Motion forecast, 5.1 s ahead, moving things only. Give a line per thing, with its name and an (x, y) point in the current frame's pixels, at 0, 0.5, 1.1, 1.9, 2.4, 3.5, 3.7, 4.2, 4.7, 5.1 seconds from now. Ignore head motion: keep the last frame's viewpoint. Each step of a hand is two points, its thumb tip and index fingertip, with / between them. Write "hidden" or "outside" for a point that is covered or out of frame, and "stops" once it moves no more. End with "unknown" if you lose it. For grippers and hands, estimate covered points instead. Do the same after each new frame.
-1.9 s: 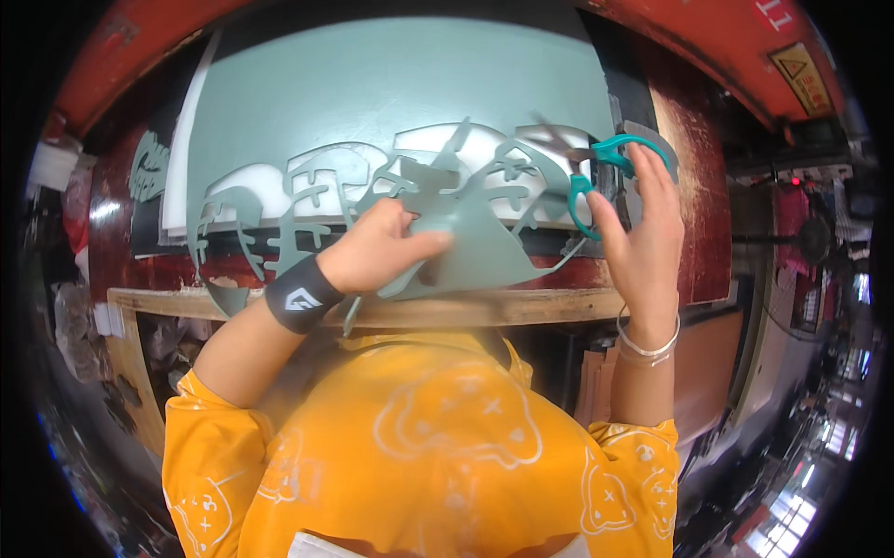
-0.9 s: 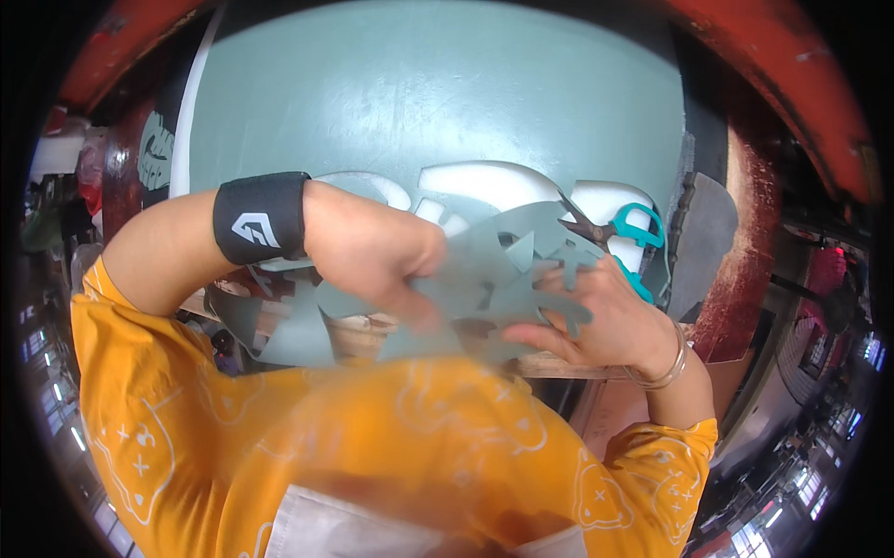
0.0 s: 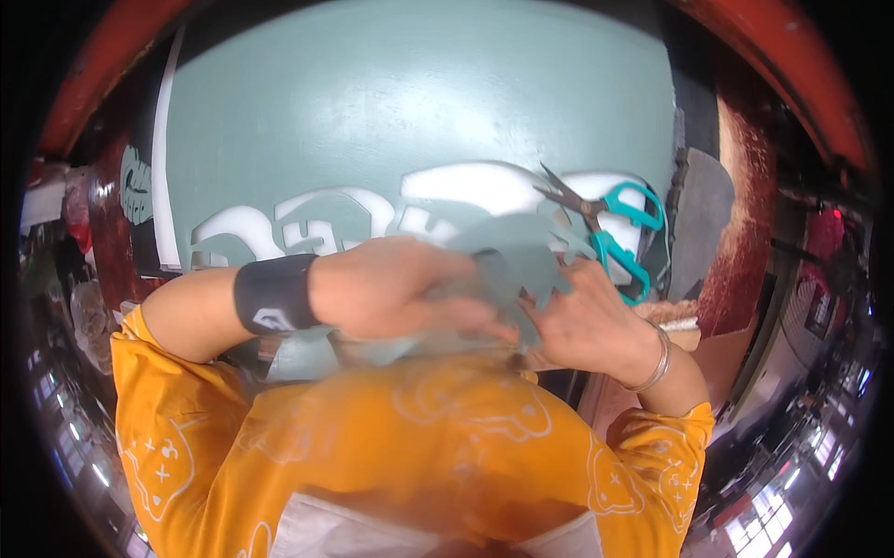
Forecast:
teal-handled scissors: (595, 212) (595, 212) (595, 212) (595, 212) (595, 212) (595, 212) (595, 212) (657, 181) (595, 181) (602, 167)
large green sheet with cutouts: (416, 133) (416, 133) (416, 133) (416, 133) (416, 133) (416, 133) (397, 121) (413, 133) stops
green cut-out piece: (496, 272) (405, 262) (362, 314) (237, 334) (86, 365) (149, 178) (139, 193) (132, 188) stops
left hand: (469, 314)/(454, 301) (436, 257)/(440, 247) (273, 290)/(306, 312) (236, 248)/(306, 206) (106, 253)/(119, 229) (142, 159)/(131, 138) (141, 163)/(140, 123) (124, 151)/(107, 130) (162, 285)/(150, 263) (193, 251)/(182, 228)
right hand: (499, 325)/(521, 306) (444, 284)/(464, 260) (447, 269)/(485, 259) (389, 319)/(372, 210) (410, 309)/(377, 206) (642, 259)/(643, 194) (645, 251)/(646, 191) (649, 215)/(675, 176) (620, 170)/(629, 137) (589, 192)/(613, 155)

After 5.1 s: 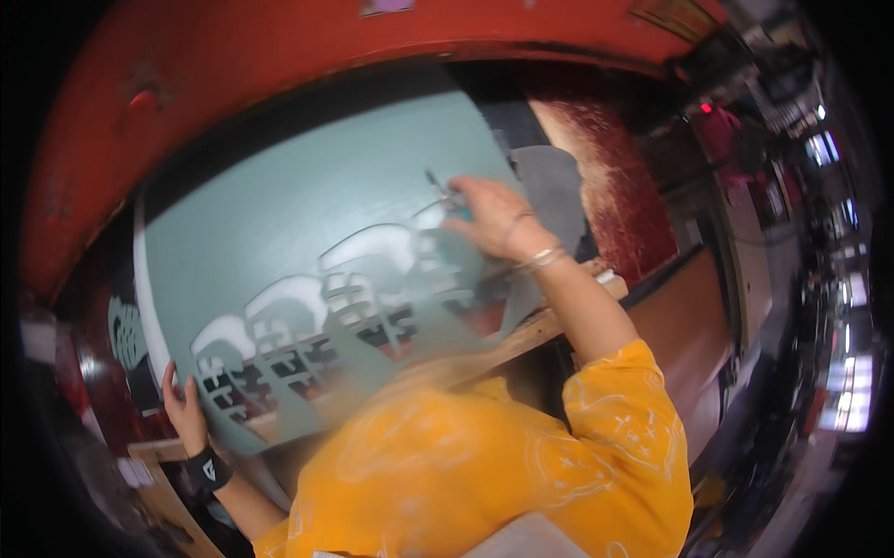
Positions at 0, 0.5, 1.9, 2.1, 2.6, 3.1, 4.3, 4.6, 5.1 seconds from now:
teal-handled scissors: (453, 202) (580, 162) (622, 242) stops
large green sheet with cutouts: (328, 244) (328, 244) (307, 213) (309, 221) (299, 203) (274, 192) stops
left hand: (187, 381)/(173, 364) (146, 340)/(140, 330) (128, 234)/(123, 239) (150, 246)/(143, 249) (139, 228)/(130, 234) (373, 399)/(371, 381) (603, 291)/(603, 289) (621, 289)/(622, 286) (607, 283)/(600, 274)
right hand: (449, 223)/(458, 190) (584, 151)/(589, 147) (476, 100)/(483, 103) (496, 120)/(501, 117) (470, 117)/(483, 108) (670, 322)/(680, 314) (683, 359)/(692, 353) unknown

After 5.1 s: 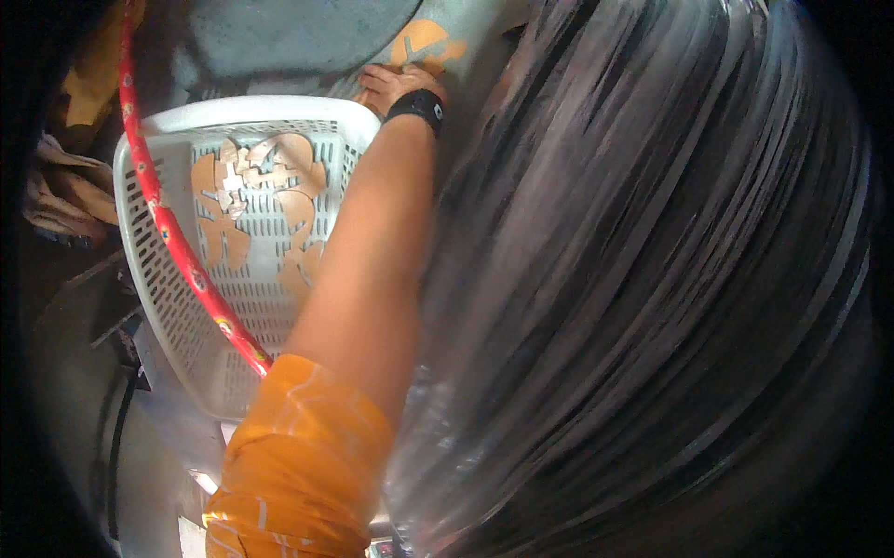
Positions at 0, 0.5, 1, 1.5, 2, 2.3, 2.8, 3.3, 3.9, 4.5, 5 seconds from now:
tan cut-out piece: (426, 49) (446, 58) (428, 245) (233, 234) (223, 247) (227, 441) hidden hidden hidden hidden hidden
tan cut-out piece: (217, 209) (217, 209) (217, 209) (205, 209) (209, 233) (183, 431) hidden hidden hidden outside outside
left hand: (411, 73)/(373, 69) (448, 90)/(414, 86) (412, 181)/(401, 132) (231, 230)/(219, 205) (230, 219)/(222, 213) (179, 411)/(174, 382) unknown

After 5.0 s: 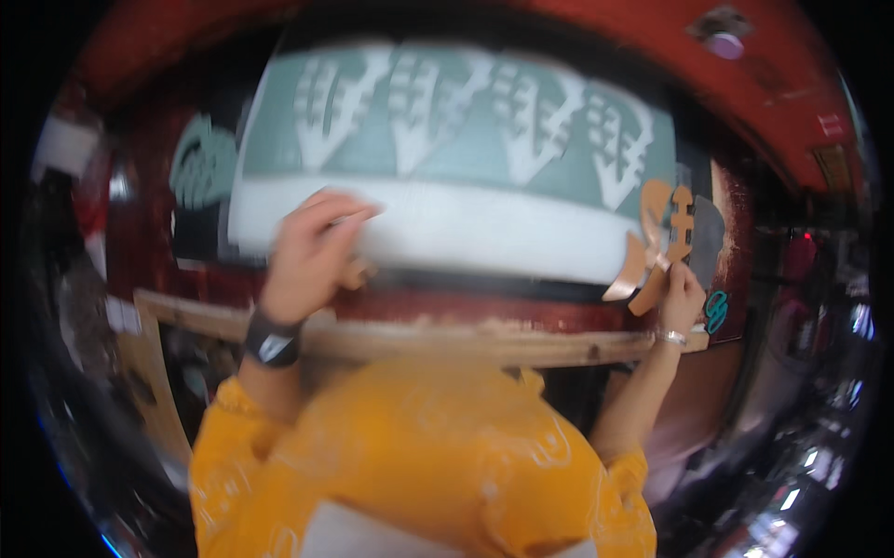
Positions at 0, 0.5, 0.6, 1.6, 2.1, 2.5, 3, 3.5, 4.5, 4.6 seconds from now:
large green sheet with cutouts: (461, 109) (461, 109) (461, 109) (500, 94) (574, 116) (634, 146) (664, 165) (625, 144) (553, 32) (559, 33)
white cutting board: (447, 195) (457, 195) (458, 198) (481, 156) (456, 151) (461, 149) (467, 153) (497, 189) (409, 183) (411, 183)
tan cut-out piece: (657, 244) (642, 238) (642, 240) (569, 354) (506, 265) (519, 263) (518, 202) (498, 213) stops
tan cut-out piece: (355, 272) (268, 208) (268, 210) (240, 236) (238, 247) (236, 241) (239, 249) (240, 278) (449, 281) (458, 275)
left hand: (345, 234)/(355, 224) (241, 220)/(244, 216) (238, 223)/(244, 219) (171, 252)/(209, 219) (163, 270)/(209, 232) (161, 272)/(205, 231) (158, 272)/(200, 236) (163, 278)/(209, 241) (454, 246)/(474, 232) (457, 228)/(475, 218)
right hand: (672, 262)/(671, 263) (648, 251)/(670, 256) (654, 250)/(670, 256) (601, 421)/(591, 406) (536, 213)/(543, 186) (556, 236)/(569, 206) (542, 187)/(554, 180) (477, 297)/(495, 221) (560, 241)/(519, 197) (562, 242)/(520, 197)

